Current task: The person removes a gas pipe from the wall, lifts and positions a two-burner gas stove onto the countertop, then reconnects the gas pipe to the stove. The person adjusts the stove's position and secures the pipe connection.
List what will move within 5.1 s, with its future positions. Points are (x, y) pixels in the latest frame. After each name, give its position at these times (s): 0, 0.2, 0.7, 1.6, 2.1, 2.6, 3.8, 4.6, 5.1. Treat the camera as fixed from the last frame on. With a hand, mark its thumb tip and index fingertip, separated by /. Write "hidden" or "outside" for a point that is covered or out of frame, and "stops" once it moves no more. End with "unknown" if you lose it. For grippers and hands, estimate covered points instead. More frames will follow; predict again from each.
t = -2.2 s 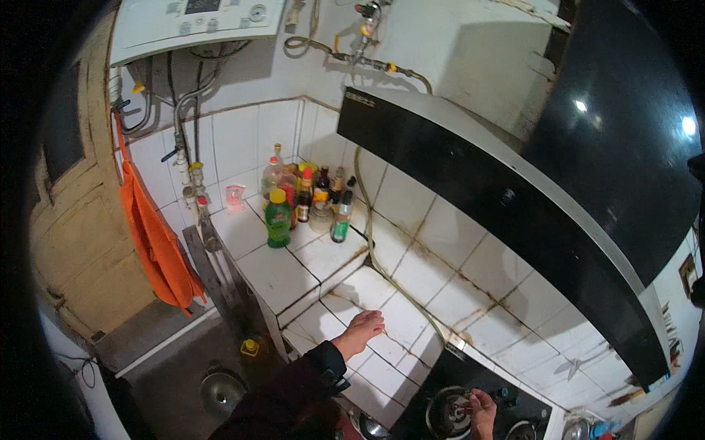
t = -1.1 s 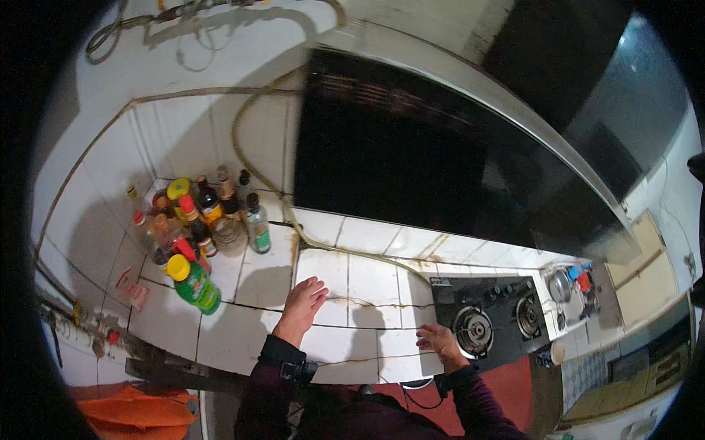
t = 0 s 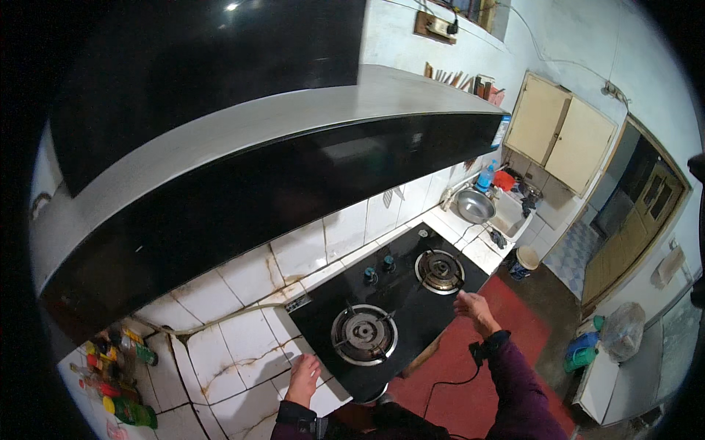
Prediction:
black two-burner gas stove: (397, 305) (397, 305) (394, 302) (431, 302) (418, 293) (422, 299) (427, 291) stops
left hand: (311, 357)/(308, 354) (304, 352)/(305, 352) (313, 373)/(306, 352) (367, 358)/(355, 348) (361, 358)/(351, 346) (362, 367)/(349, 354) (367, 349)/(363, 339) (365, 353)/(359, 347) (371, 345)/(360, 342)
right hand: (461, 290)/(457, 298) (473, 258)/(468, 271) (453, 246)/(446, 257) (491, 258)/(483, 262) (482, 248)/(476, 249) (480, 248)/(473, 249) (485, 290)/(480, 291) (477, 296)/(468, 300) (484, 293)/(473, 300)

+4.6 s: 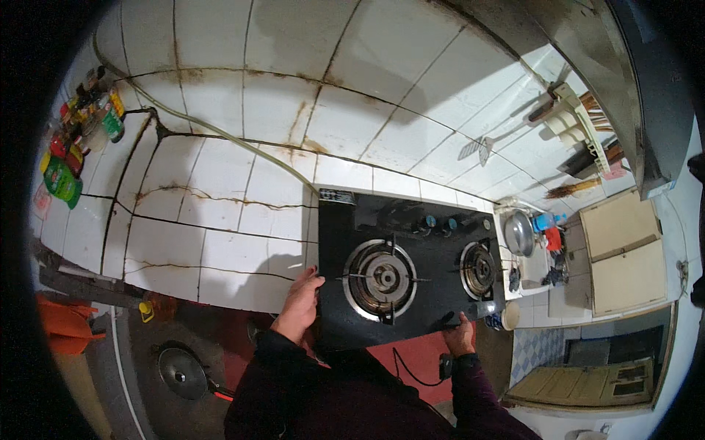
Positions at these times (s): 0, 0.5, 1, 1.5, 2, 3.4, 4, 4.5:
black two-burner gas stove: (427, 269) (428, 266) (425, 261) (411, 264) (376, 214) (349, 201) (431, 268) (431, 273)
yellowish rubber gas hose: (187, 118) (187, 118) (187, 118) (187, 118) (187, 118) (168, 124) (171, 137) (171, 137)
left hand: (322, 277)/(320, 265) (334, 274)/(325, 261) (330, 324)/(342, 309) (302, 290)/(310, 276) (226, 186)/(226, 178) (191, 129)/(189, 131) (284, 174)/(289, 172) (393, 206)/(388, 193)
right hand: (461, 313)/(451, 308) (468, 314)/(454, 312) (467, 320)/(454, 322) (462, 318)/(444, 319) (363, 222)/(351, 232) (366, 230)/(366, 239) (404, 331)/(411, 331) (414, 324)/(401, 320)

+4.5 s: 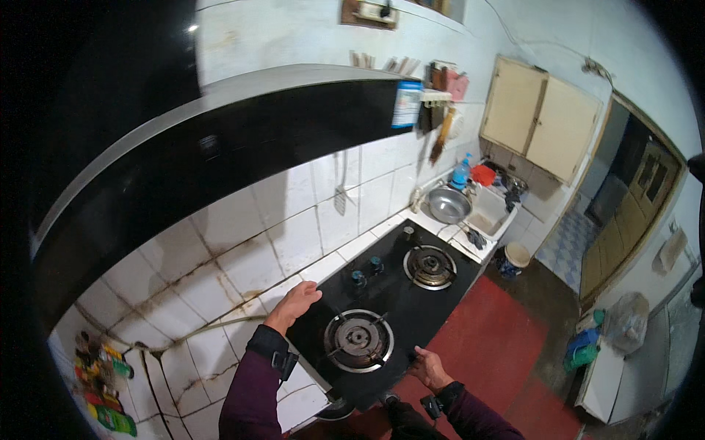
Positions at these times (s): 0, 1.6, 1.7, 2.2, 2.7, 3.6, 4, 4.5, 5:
black two-burner gas stove: (391, 306) (407, 299) (404, 294) (400, 297) (392, 301) (388, 320) (382, 324) stops
left hand: (319, 293)/(314, 285) (344, 281)/(341, 284) (347, 282)/(343, 281) (334, 293)/(333, 289) (328, 318)/(326, 312) (324, 334)/(325, 325) (324, 333)/(320, 327) (320, 332)/(317, 335) (325, 330)/(322, 332)
right hand: (418, 346)/(411, 351) (468, 295)/(457, 298) (471, 294)/(458, 297) (470, 275)/(455, 278) (464, 272)/(457, 277) (451, 297)/(443, 299) (445, 302)/(436, 303) (443, 301)/(436, 303) (451, 323)/(442, 324)

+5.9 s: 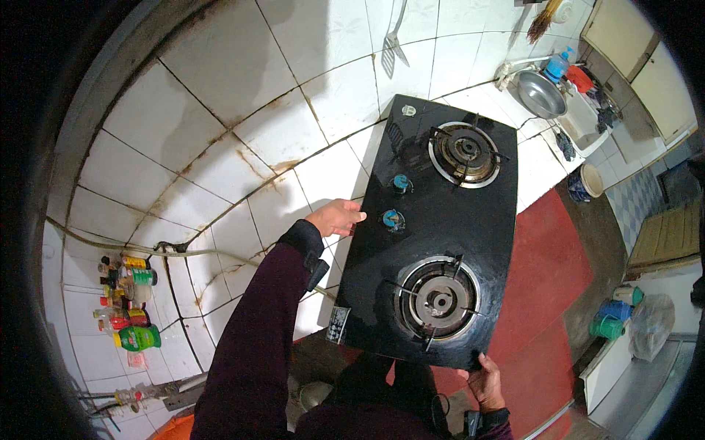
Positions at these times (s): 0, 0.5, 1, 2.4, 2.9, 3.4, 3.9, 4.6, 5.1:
left hand: (366, 215)/(360, 210) (365, 214)/(355, 205) (365, 215)/(357, 204) (308, 316)/(314, 311) (327, 229)/(332, 225) (373, 153)/(370, 153) (388, 126)/(392, 131) (372, 128)/(371, 135) (330, 131)/(335, 130)
right hand: (483, 354)/(474, 348) (481, 353)/(473, 347) (476, 354)/(468, 347) (477, 351)/(471, 345) (473, 355)/(467, 347) (480, 359)/(472, 351) (488, 362)/(478, 348) (488, 363)/(481, 355) (519, 341)/(512, 342)

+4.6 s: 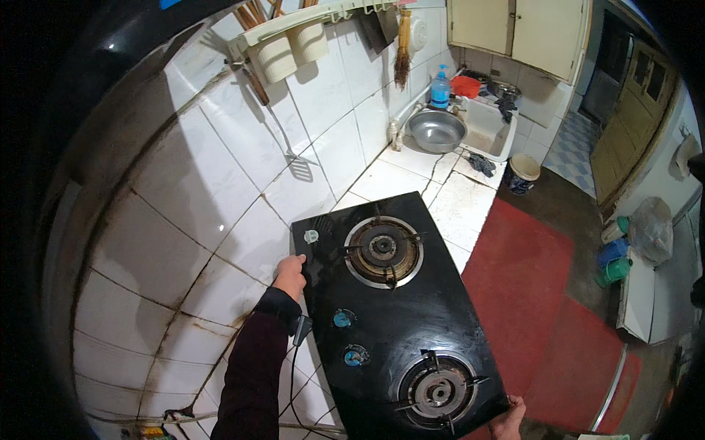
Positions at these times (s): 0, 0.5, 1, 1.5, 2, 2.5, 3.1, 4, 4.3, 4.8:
black two-burner gas stove: (399, 319) (390, 329) (359, 348) (309, 376) (269, 414) (282, 411) (275, 406) (270, 413) (264, 420) (253, 415)
left hand: (300, 251)/(303, 256) (260, 281)/(264, 277) (226, 358)/(212, 346) (203, 433)/(204, 425) outside outside outside outside outside (340, 411)/(300, 400)
right hand: (513, 395)/(504, 393) (530, 364)/(524, 369) (519, 325)/(510, 327) (482, 288)/(472, 295) (401, 235)/(399, 251) (306, 225)/(310, 234) (275, 250)/(281, 255) (273, 259)/(270, 259) (274, 280)/(262, 273) (249, 290)/(251, 282)

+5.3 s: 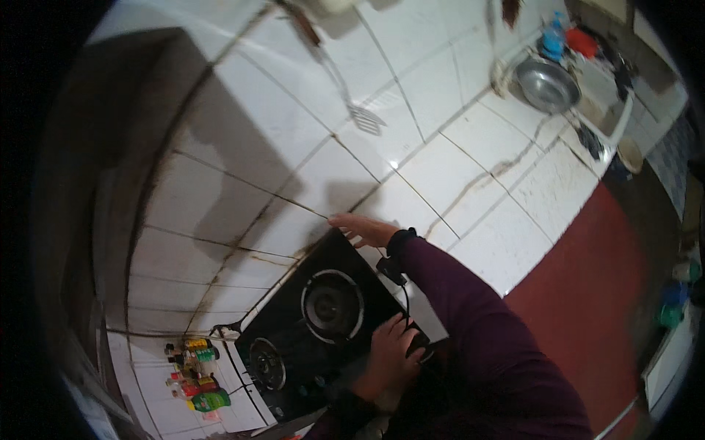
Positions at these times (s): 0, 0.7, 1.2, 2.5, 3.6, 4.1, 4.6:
black two-burner gas stove: (303, 341) (324, 321) (313, 326) (287, 310) (345, 333) (332, 317) (315, 304)
yellowish rubber gas hose: (215, 334) (215, 334) (215, 334) (219, 333) (323, 330) (296, 334) (281, 364)
left hand: (422, 352)/(416, 332) (426, 347)/(412, 339) (414, 378)/(398, 364) (394, 354)/(374, 341) (372, 354)/(356, 333) (350, 381)/(339, 351) (348, 393)/(331, 366)
right hand: (339, 224)/(337, 221) (415, 319)/(414, 307) (373, 341)/(363, 331) (356, 340)/(347, 331) (351, 338)/(352, 324) (333, 328)/(332, 322) (320, 337)/(314, 333)

